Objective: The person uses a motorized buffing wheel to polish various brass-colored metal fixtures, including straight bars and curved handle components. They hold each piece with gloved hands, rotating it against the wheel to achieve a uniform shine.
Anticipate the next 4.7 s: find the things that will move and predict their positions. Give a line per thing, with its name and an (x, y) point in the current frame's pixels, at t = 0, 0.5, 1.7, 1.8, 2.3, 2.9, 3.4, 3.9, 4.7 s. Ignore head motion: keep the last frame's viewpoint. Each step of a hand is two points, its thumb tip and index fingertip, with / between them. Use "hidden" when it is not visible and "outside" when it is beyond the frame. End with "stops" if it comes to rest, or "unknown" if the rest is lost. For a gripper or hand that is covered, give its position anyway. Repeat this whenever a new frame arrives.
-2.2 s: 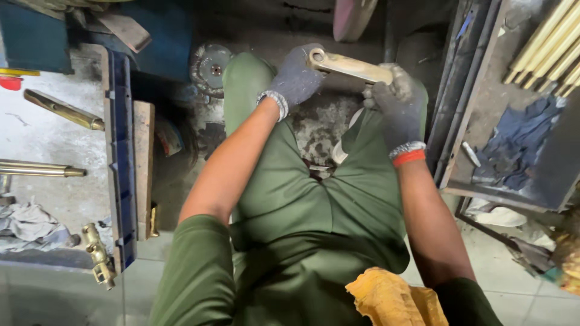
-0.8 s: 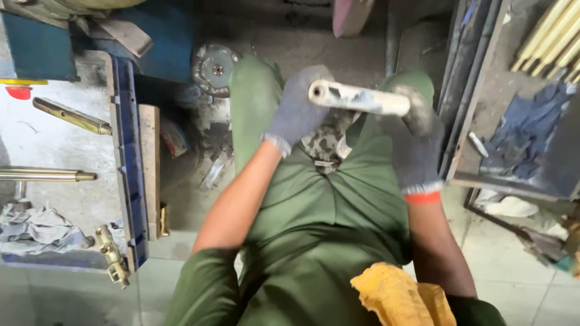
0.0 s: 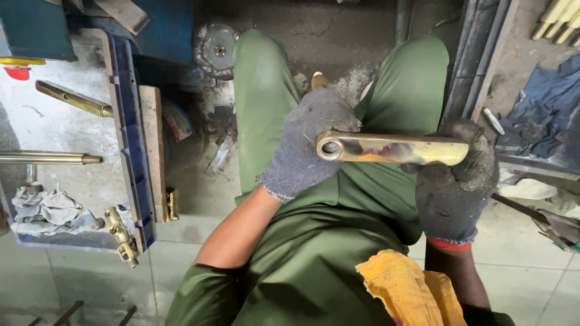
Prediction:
L-shaped brass lever handle: (385, 149) (379, 174) hidden hidden (168, 294) (209, 263) (226, 229) (223, 218) (206, 235)
reddish-brown polishing compound block: hidden hidden hidden hidden hidden (432, 111) (346, 149) (341, 145) (355, 140)
left hand: (358, 143)/(351, 124) (370, 182)/(370, 153) (272, 167)/(244, 157) (272, 168)/(251, 154) (272, 184)/(249, 162) (276, 183)/(261, 168) (275, 184)/(262, 165) (271, 184)/(261, 160) (275, 184)/(258, 166)
right hand: (442, 166)/(447, 134) (454, 163)/(467, 142) (471, 127)/(488, 118) (466, 123)/(477, 108) (466, 136)/(483, 117) (421, 133)/(460, 81) (327, 176)/(346, 90) (325, 170)/(339, 100) (332, 170)/(352, 88)

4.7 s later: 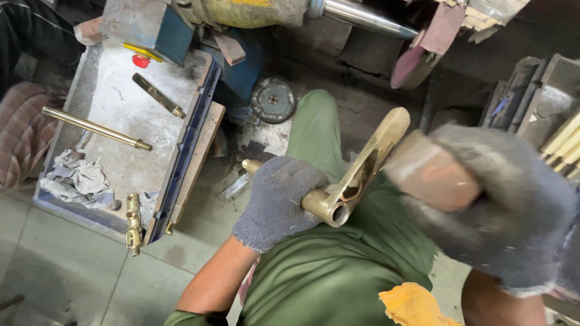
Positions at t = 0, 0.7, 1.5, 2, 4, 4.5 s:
L-shaped brass lever handle: (330, 199) (299, 194) (39, 167) (83, 197) (128, 148) (128, 148)
reddish-brown polishing compound block: (431, 172) (442, 157) (391, 135) (375, 128) (420, 152) (391, 100)
left hand: (328, 203)/(322, 184) (312, 197)/(305, 175) (22, 169)/(44, 164) (71, 212)/(86, 203) (363, 144)/(357, 142) (374, 148)/(368, 146)
right hand: (405, 190)/(441, 140) (419, 180)/(450, 138) (385, 149)/(382, 136) (375, 141)/(371, 129) (399, 164)/(400, 150) (381, 105)/(386, 97)

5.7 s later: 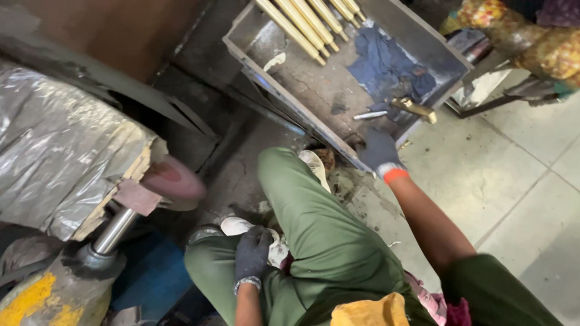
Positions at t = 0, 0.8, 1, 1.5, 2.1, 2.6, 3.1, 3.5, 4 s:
L-shaped brass lever handle: (290, 30) (290, 30) (290, 30) (278, 28) (328, 85) (340, 190) (321, 284) (318, 256) (305, 241)
left hand: (266, 234)/(264, 232) (263, 239)/(259, 236) (268, 232)/(262, 231) (264, 233)/(259, 234) (248, 233)/(244, 230) (263, 258)/(234, 226) (246, 312)/(240, 299) (228, 307)/(236, 295) (220, 307)/(220, 289)
right hand: (358, 144)/(357, 136) (304, 129)/(308, 113) (289, 75)/(298, 54) (281, 44)/(284, 27) (322, 112)/(318, 93) (358, 213)/(333, 199) (316, 267)/(322, 275) (299, 251)/(294, 238) (286, 246)/(276, 231)

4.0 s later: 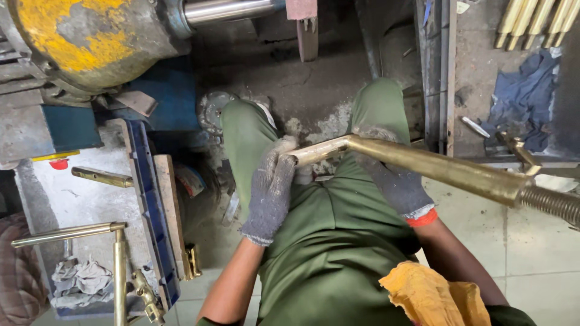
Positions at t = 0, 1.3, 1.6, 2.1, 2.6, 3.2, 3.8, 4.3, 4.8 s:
L-shaped brass lever handle: (421, 165) (353, 34) (351, 30) (365, 29) (349, 37) (350, 39) (346, 39) (355, 65) (378, 84)
left hand: (288, 157)/(292, 145) (286, 82)/(289, 71) (287, 87)/(289, 76) (304, 83)/(304, 81) (289, 79)/(295, 85) (291, 78)/(296, 83) (295, 90)/(294, 83) (285, 107)/(291, 116) (276, 106)/(280, 104)
right hand: (362, 163)/(364, 143) (341, 63)/(349, 53) (343, 60)/(351, 56) (360, 56)/(370, 54) (356, 42)/(360, 48) (356, 37)/(359, 47) (349, 38)/(356, 58) (346, 98)/(350, 107) (338, 98)/(336, 80)

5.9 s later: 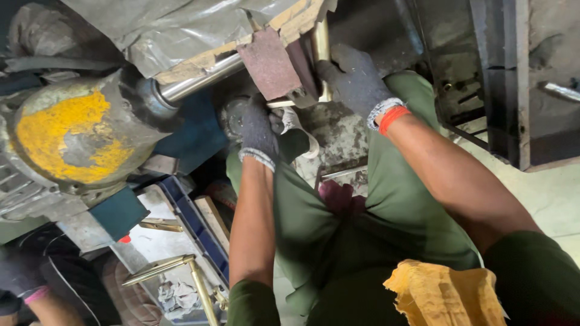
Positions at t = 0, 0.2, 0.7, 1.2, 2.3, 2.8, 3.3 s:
L-shaped brass lever handle: (323, 54) (324, 45) (412, 160) (444, 293) (399, 120) (406, 152) (440, 313)
left hand: (261, 95)/(270, 100) (270, 88)/(276, 92) (280, 205)/(284, 199) (297, 273)/(303, 245) (301, 116)/(317, 120) (298, 146)/(317, 146) outside/(303, 298)
right hand: (320, 65)/(327, 64) (320, 61)/(326, 55) (367, 195)/(365, 180) (408, 266)/(404, 239) (380, 135)/(380, 119) (391, 148)/(382, 153) (443, 266)/(424, 267)

